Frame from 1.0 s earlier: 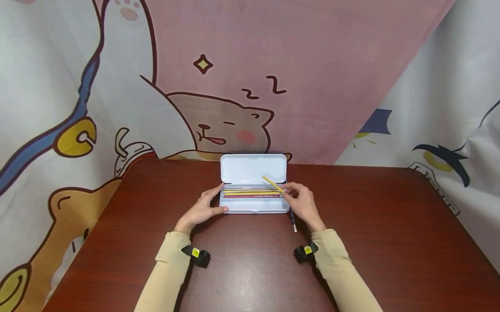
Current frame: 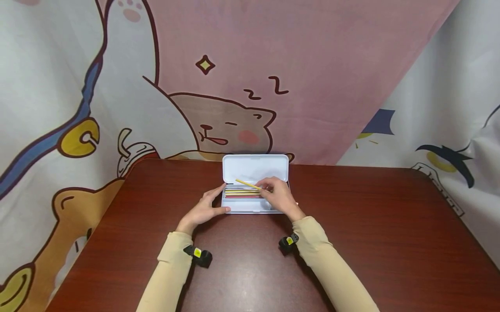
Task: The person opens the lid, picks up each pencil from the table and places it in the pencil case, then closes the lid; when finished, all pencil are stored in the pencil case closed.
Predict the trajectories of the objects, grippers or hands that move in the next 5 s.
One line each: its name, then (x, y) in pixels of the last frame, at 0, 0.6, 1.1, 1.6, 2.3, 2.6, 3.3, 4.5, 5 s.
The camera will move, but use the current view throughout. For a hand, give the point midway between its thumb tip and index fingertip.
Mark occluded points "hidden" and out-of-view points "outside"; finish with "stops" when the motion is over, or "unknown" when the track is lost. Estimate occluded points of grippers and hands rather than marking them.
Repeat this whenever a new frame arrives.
dark blue pencil: (296, 216) (296, 216) (296, 216) (296, 216) (296, 216) (296, 216) (296, 216) (302, 203) (303, 201)
right hand: (264, 189) (255, 191) (254, 192) (260, 190) (273, 193) (281, 193) (298, 196) (302, 198) (302, 197)

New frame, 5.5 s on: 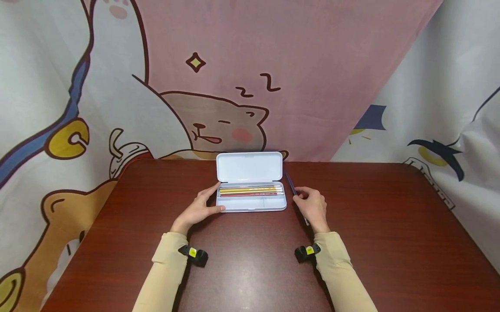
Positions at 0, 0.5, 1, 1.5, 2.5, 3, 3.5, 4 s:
dark blue pencil: (296, 196) (303, 195) (307, 196) (304, 198) (279, 199) (267, 195) (255, 194) (249, 195)
right hand: (302, 193) (309, 191) (313, 193) (312, 197) (288, 199) (276, 196) (263, 194) (258, 193)

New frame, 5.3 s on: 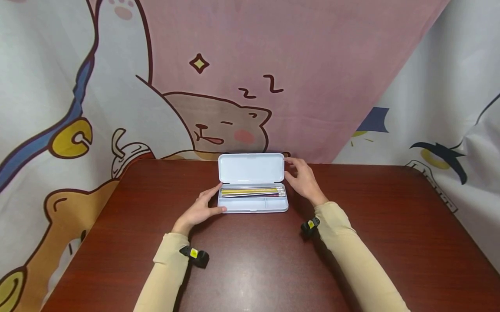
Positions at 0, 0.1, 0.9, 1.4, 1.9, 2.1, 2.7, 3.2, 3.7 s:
white hinged pencil case: (252, 185) (252, 185) (252, 186) (253, 191) (252, 196) stops
right hand: (290, 166) (290, 163) (287, 170) (290, 179) (292, 189) (292, 193) (292, 199) (290, 202) (290, 203)

